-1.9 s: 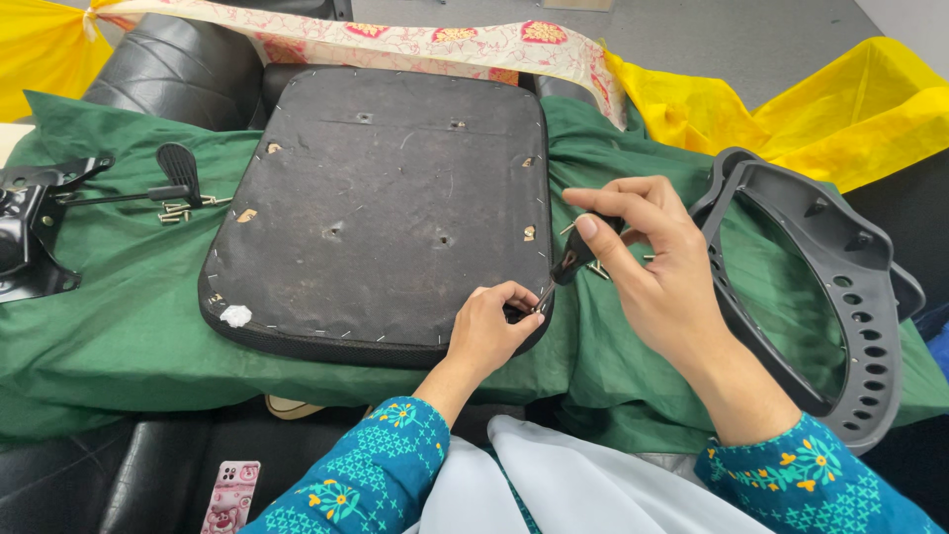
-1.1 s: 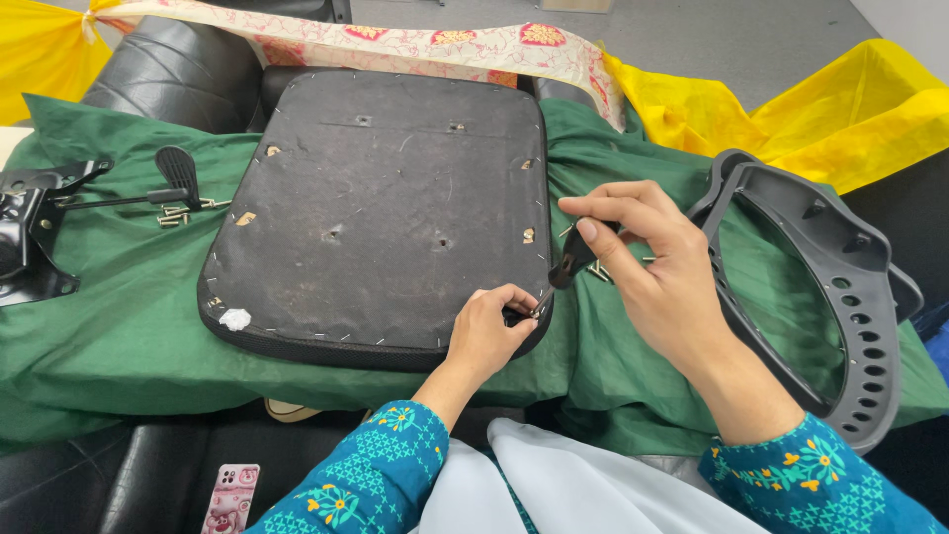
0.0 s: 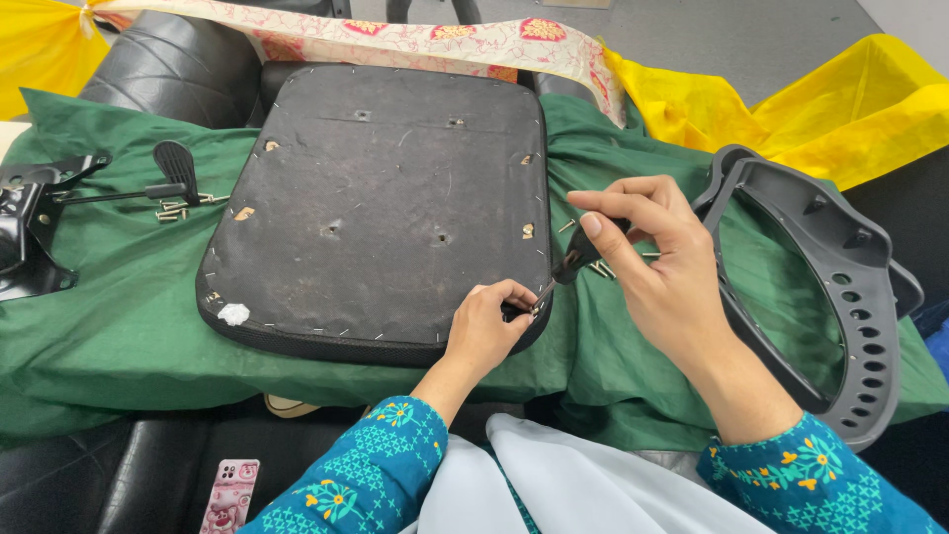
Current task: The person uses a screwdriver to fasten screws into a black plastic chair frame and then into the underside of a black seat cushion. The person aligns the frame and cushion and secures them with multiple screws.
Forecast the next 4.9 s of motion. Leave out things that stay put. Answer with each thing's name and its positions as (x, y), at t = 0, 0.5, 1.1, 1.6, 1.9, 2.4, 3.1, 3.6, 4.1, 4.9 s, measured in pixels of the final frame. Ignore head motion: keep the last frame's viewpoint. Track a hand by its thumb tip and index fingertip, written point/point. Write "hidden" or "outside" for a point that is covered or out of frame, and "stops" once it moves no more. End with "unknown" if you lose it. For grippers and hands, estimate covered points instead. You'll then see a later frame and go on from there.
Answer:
left hand: (530, 317)/(530, 303) (530, 317)/(530, 303) (529, 316)/(529, 303) (529, 318)/(513, 270) (529, 319)/(515, 273) (529, 318)/(519, 278) (528, 318)/(527, 285) stops

